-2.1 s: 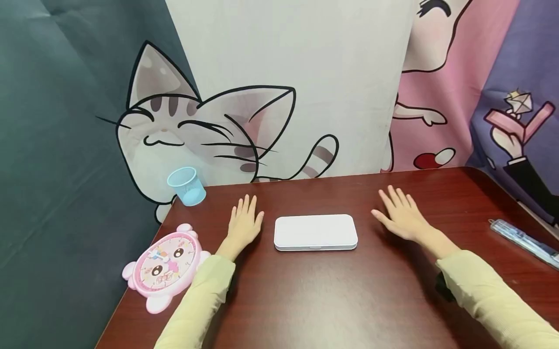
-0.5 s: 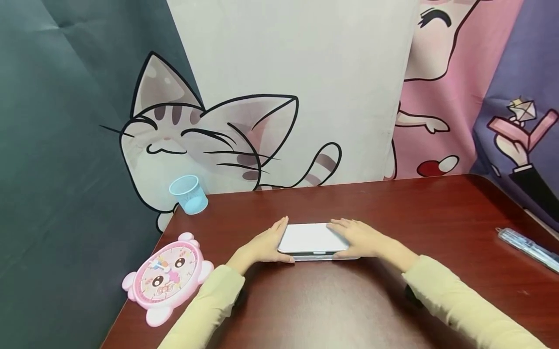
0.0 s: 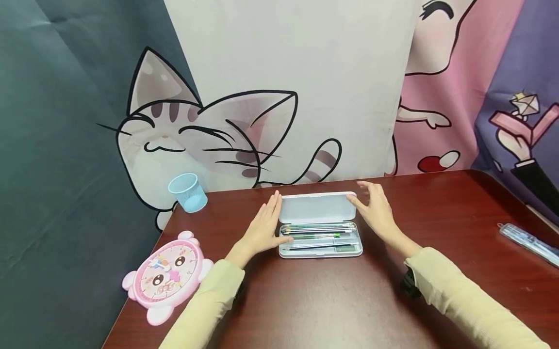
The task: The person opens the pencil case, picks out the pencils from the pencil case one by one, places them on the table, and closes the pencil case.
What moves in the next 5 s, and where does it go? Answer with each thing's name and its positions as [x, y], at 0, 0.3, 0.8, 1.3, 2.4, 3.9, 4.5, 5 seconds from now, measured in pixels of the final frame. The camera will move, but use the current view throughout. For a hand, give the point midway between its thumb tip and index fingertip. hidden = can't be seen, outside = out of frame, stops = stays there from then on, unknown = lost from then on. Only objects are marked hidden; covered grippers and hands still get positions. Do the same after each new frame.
dark striped pencil: [319, 246] [319, 246] [321, 246] [328, 236] [395, 213] [389, 216] stops
teal striped pencil: hidden hidden hidden hidden hidden hidden [312, 226] [323, 216]
right hand: [352, 191] [342, 227] [342, 247] [353, 233] [420, 218] [347, 217] [334, 228] [347, 214]

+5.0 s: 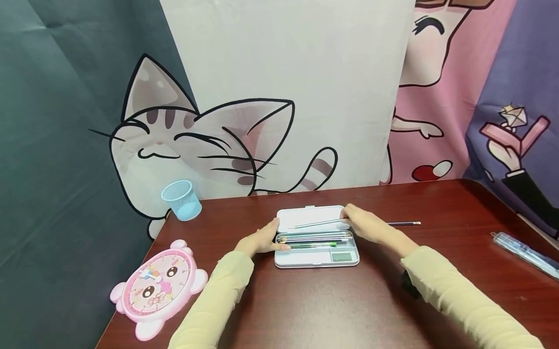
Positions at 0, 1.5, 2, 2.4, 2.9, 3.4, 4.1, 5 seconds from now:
teal striped pencil: [321, 223] [384, 227] stops
dark blue striped pencil: hidden hidden hidden [310, 237] [312, 238] [354, 226] [388, 230] [389, 232]
right hand: [343, 222] [406, 228] [369, 226] [336, 241] [337, 238] [375, 228] [414, 234] [407, 228]

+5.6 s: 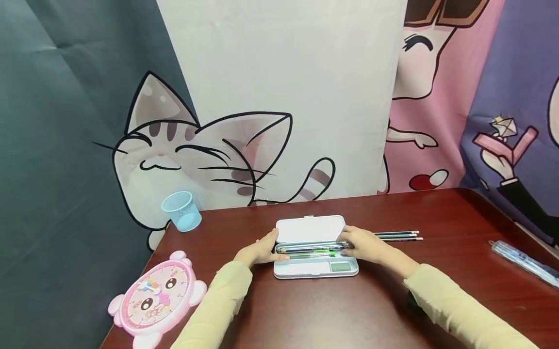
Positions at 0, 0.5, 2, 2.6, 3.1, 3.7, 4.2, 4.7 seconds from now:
dark green pencil: [310, 248] [314, 246] [391, 241] stops
teal striped pencil: hidden hidden hidden [313, 245] [314, 245] [321, 242] [375, 236] [394, 244]
right hand: [340, 249] [339, 247] [417, 242] [359, 240] [339, 246] [349, 240] [405, 238] [429, 248]

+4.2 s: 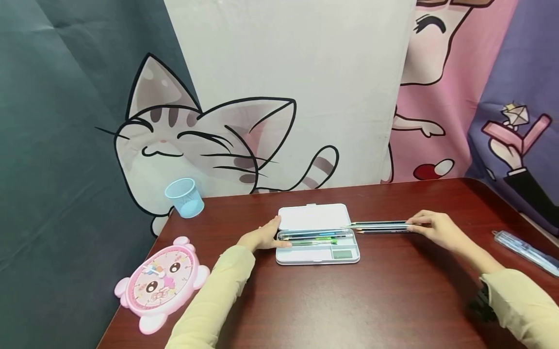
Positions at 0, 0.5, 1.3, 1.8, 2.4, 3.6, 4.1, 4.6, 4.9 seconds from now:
teal striped pencil: [378, 226] [398, 234] [406, 231] stops
dark green pencil: hidden hidden [315, 235] [314, 235] [329, 231] [398, 236] [403, 236] stops
right hand: [408, 229] [431, 238] [354, 236] [342, 238] [360, 233] [428, 238] [376, 232] [338, 234] [339, 233]

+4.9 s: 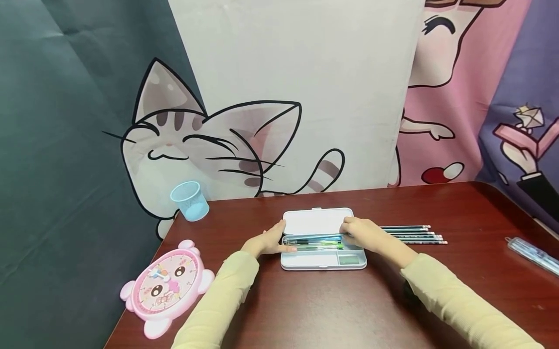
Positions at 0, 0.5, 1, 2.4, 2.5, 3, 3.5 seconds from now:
teal striped pencil: [318, 236] [332, 233] [377, 236] [405, 243] stops
right hand: [344, 238] [366, 236] [408, 239] [365, 220] [357, 212] [355, 197] [356, 222]

